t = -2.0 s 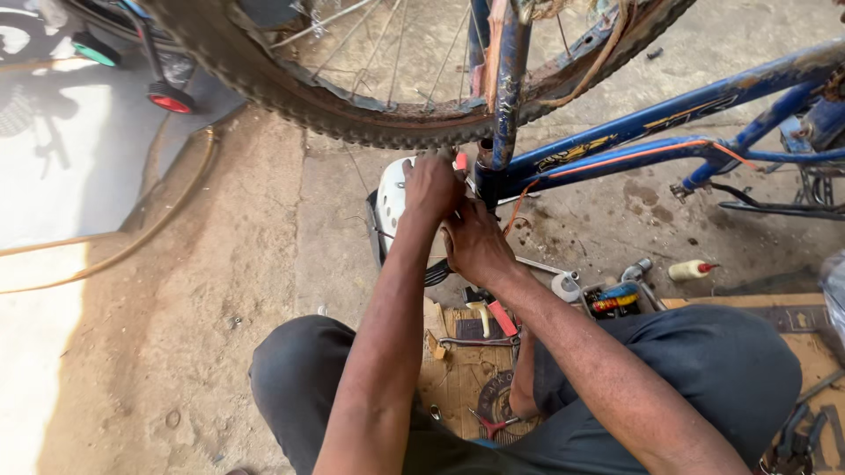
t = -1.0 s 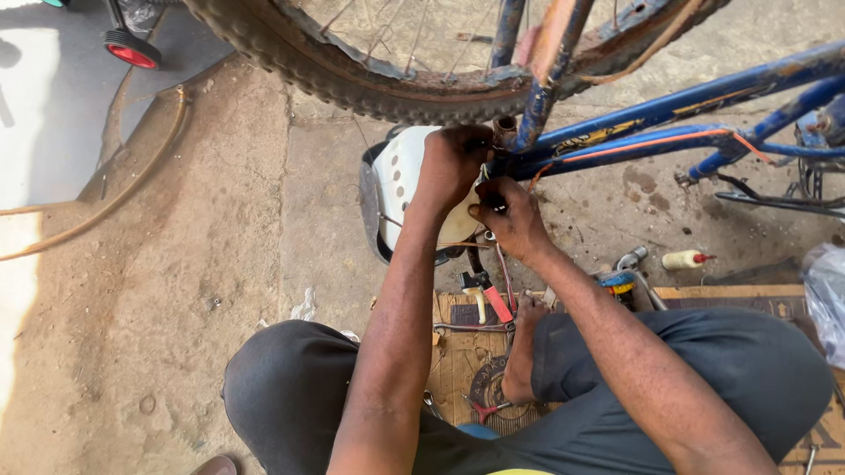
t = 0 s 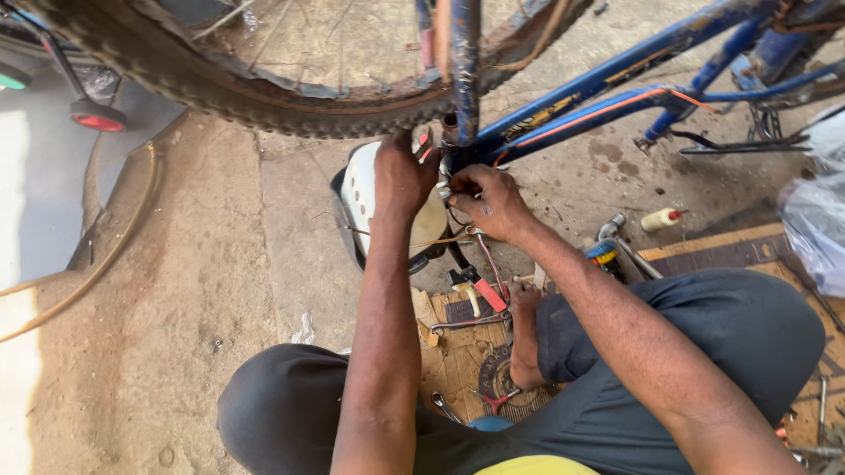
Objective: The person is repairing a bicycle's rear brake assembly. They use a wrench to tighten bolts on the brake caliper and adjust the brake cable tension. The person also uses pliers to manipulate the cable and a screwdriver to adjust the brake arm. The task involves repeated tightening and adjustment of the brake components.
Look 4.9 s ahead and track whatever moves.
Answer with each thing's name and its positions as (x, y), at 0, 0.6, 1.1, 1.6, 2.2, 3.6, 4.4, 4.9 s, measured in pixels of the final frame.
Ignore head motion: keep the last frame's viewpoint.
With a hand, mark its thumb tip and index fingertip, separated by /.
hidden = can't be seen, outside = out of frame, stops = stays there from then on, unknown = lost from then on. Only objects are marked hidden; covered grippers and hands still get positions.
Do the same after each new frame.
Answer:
black brake caliper: (442, 178) hidden hidden (708, 343) (583, 225) (643, 244) (646, 238) (676, 258)
small box of bolts and parts: (602, 260) (602, 260) (602, 260) (602, 260) (602, 260) (602, 260) (559, 282) (556, 249)
left hand: (437, 152)/(416, 131) (700, 199)/(705, 162) (756, 304)/(789, 285) (707, 368)/(729, 344) (599, 244)/(593, 225) (665, 222)/(672, 210) (664, 235)/(660, 222) (700, 256)/(684, 254)
right hand: (455, 201)/(459, 186) (727, 141)/(744, 114) (785, 279)/(802, 268) (720, 365)/(725, 358) (747, 373)/(754, 374) (676, 241)/(652, 221) (599, 318)/(602, 316) (627, 290)/(612, 266)

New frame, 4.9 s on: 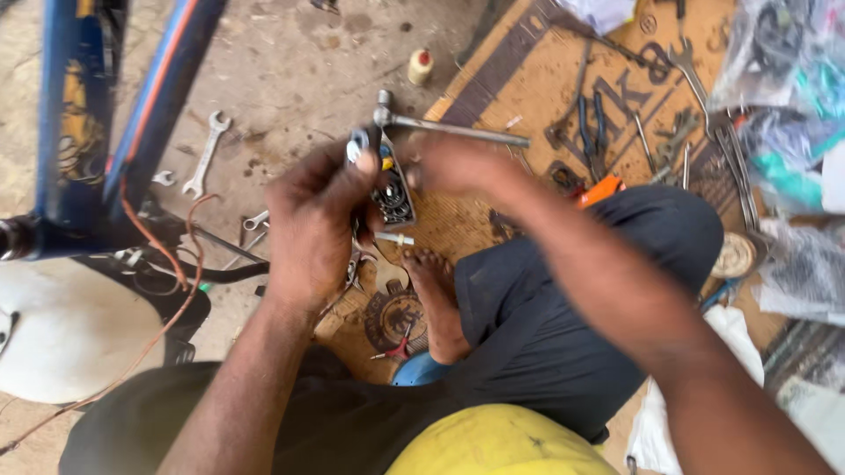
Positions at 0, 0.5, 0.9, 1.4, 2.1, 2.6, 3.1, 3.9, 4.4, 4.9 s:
black brake caliper: (360, 172) (455, 139) (504, 123) (547, 108) (568, 99) outside (136, 257) (100, 250) (106, 246) (178, 243)
orange brake cable packet: (599, 193) (599, 193) (599, 193) (629, 194) (505, 270) (505, 270) hidden hidden hidden hidden
small silver wrench: hidden hidden hidden hidden (592, 211) hidden hidden (174, 227) (223, 226) (234, 204)
left hand: (370, 159)/(376, 150) (683, 45)/(663, 48) (594, 62)/(572, 98) (551, 113)/(547, 112) (570, 108)/(567, 102) outside (145, 263)/(126, 193) (148, 279)/(121, 224) (157, 271)/(116, 222) (251, 252)/(228, 226)
right hand: (415, 178)/(391, 161) (694, 49)/(691, 61) (573, 170)/(558, 181) (627, 205)/(621, 208) (593, 230)/(594, 230) (585, 220)/(596, 205) (544, 81)/(519, 32) (190, 261)/(190, 268) (232, 247)/(228, 257) (215, 219)/(231, 217)

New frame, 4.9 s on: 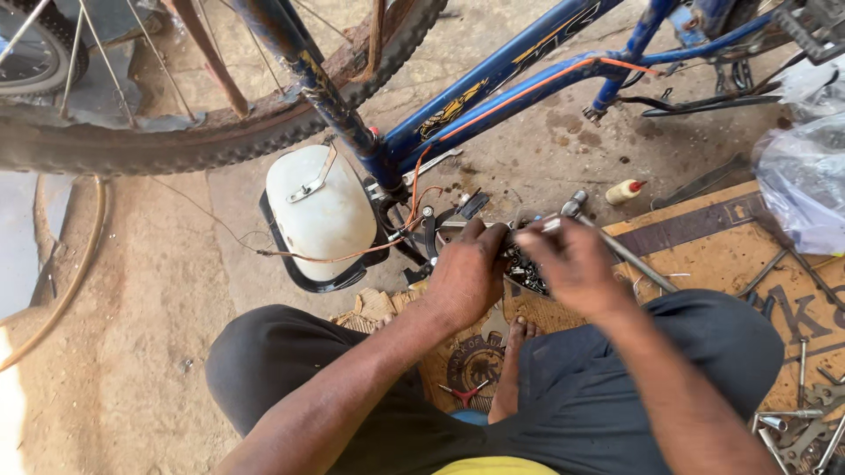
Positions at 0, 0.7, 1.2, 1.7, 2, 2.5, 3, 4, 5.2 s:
black brake caliper: (462, 224) (466, 214) (481, 218) (487, 242) (484, 239) (481, 236) (497, 233) (489, 222) (487, 233)
small silver wrench: (539, 230) (519, 228) (526, 228) (511, 233) (512, 232) (501, 231) (545, 206) (532, 219) (540, 224)
left hand: (502, 261)/(501, 236) (503, 236)/(504, 204) (504, 246)/(508, 212) (494, 253)/(481, 247) (488, 249)/(492, 232) (476, 246)/(477, 235) (486, 249)/(494, 223) (505, 237)/(486, 215) (487, 245)/(489, 224)
right hand: (521, 230)/(524, 235) (517, 228)/(524, 223) (519, 242)/(529, 247) (514, 244)/(520, 225) (510, 240)/(519, 224) (511, 246)/(500, 220) (524, 228)/(517, 205) (503, 227)/(512, 223) (539, 219)/(534, 209)

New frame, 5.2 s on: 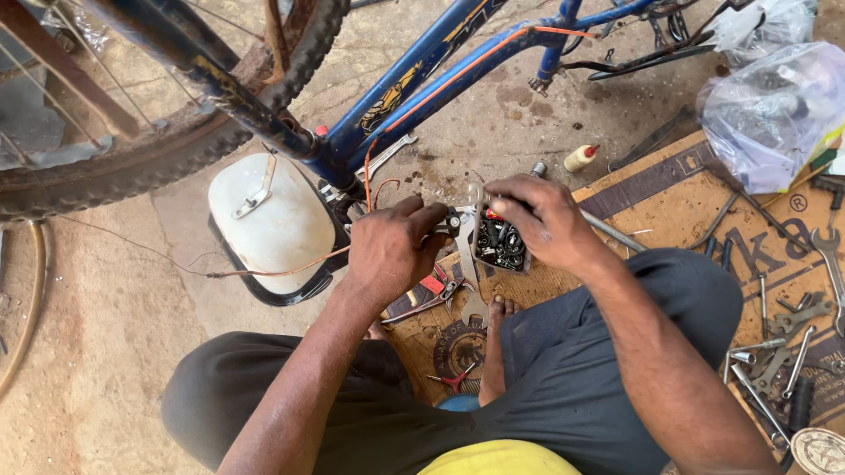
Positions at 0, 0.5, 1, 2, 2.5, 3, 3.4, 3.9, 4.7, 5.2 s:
black brake caliper: (444, 224) (450, 231) (450, 227) (448, 223) (441, 218) (451, 245) (452, 244) (447, 236) (433, 217) (439, 229)
small silver wrench: (495, 206) (474, 219) (477, 262) (489, 214) (447, 277) (473, 231) (481, 231) (473, 252) (484, 236) (473, 215)
left hand: (445, 237)/(444, 214) (450, 243)/(449, 224) (448, 239)/(445, 215) (447, 237)/(448, 210) (439, 230)/(437, 203) (454, 258)/(453, 233) (454, 256)/(453, 230) (453, 246)/(441, 231) (441, 233)/(427, 212) (448, 245)/(429, 227)
right hand: (493, 201)/(487, 192) (481, 218)/(468, 208) (472, 246)/(463, 255) (489, 219)/(485, 213) (443, 295)/(438, 304) (488, 228)/(480, 229) (482, 240)/(477, 227) (470, 254)/(464, 259) (476, 244)/(473, 238) (471, 224)/(466, 215)

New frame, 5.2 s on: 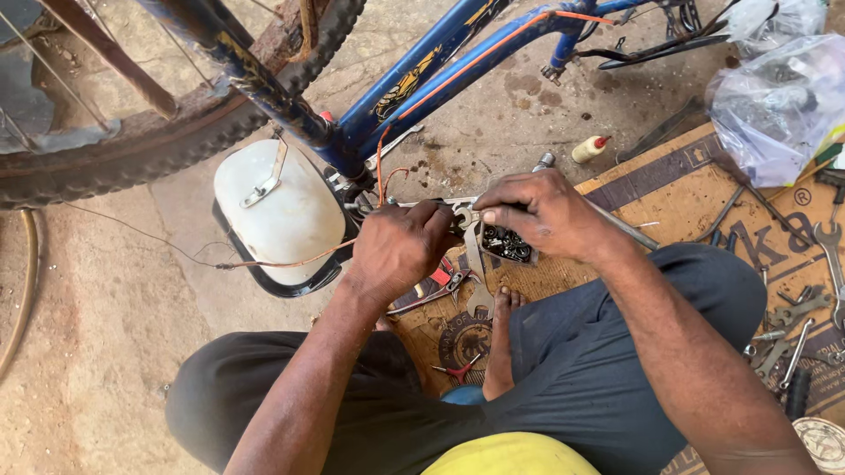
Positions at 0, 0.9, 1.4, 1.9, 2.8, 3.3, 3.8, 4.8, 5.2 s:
black brake caliper: (452, 224) (444, 218) (438, 223) (437, 244) (406, 231) (419, 206) (396, 235) (430, 239) (434, 229)
small silver wrench: (486, 211) (475, 220) (479, 217) (465, 194) (473, 186) (449, 216) (445, 227) (438, 247) (478, 209)
left hand: (460, 240)/(441, 222) (461, 232)/(437, 220) (394, 172)/(414, 189) (433, 206)/(448, 233) (401, 181)/(421, 199) (408, 192)/(429, 194) (458, 240)/(425, 270) (422, 191)/(435, 225) (416, 188)/(443, 208)
right hand: (484, 220)/(478, 211) (472, 218)/(474, 223) (479, 202)/(463, 214) (445, 204)/(437, 208) (475, 187)/(466, 201) (443, 226)/(438, 224) (486, 234)/(484, 224) (444, 236)/(437, 215) (453, 211)/(456, 195)

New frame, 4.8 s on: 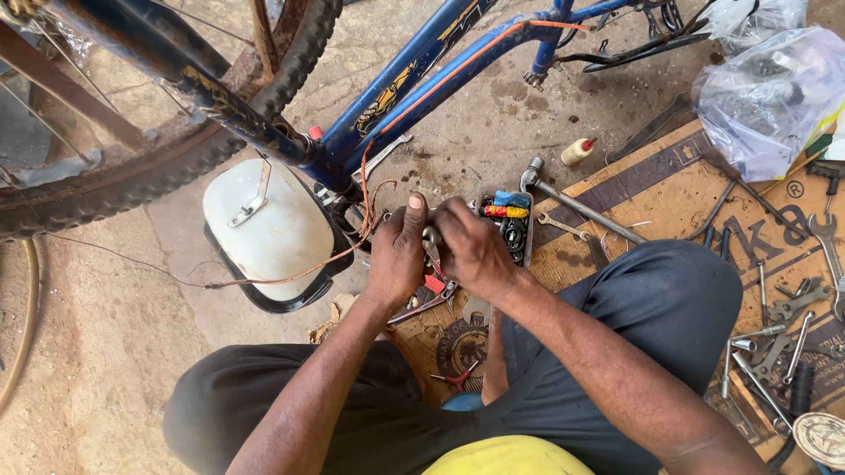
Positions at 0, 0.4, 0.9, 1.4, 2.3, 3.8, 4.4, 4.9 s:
black brake caliper: (425, 240) (428, 229) (441, 218) (441, 217) (434, 217) (426, 228) (425, 227) (420, 242)
small silver wrench: (433, 248) (471, 209) (483, 213) (479, 213) (488, 204) (457, 236) stops
left hand: (415, 193)/(429, 226) (409, 190)/(437, 209) (441, 229)/(436, 213) (448, 225)/(429, 212) (436, 237)/(425, 209) (437, 244)/(427, 231) (423, 251)/(426, 246) (398, 202)/(423, 242)
right hand: (439, 237)/(431, 216) (446, 212)/(449, 196) (450, 224)/(441, 203) (444, 226)/(435, 203) (463, 193)/(444, 186) (438, 247)/(429, 230) (432, 245)/(441, 227) (424, 238)/(434, 223)

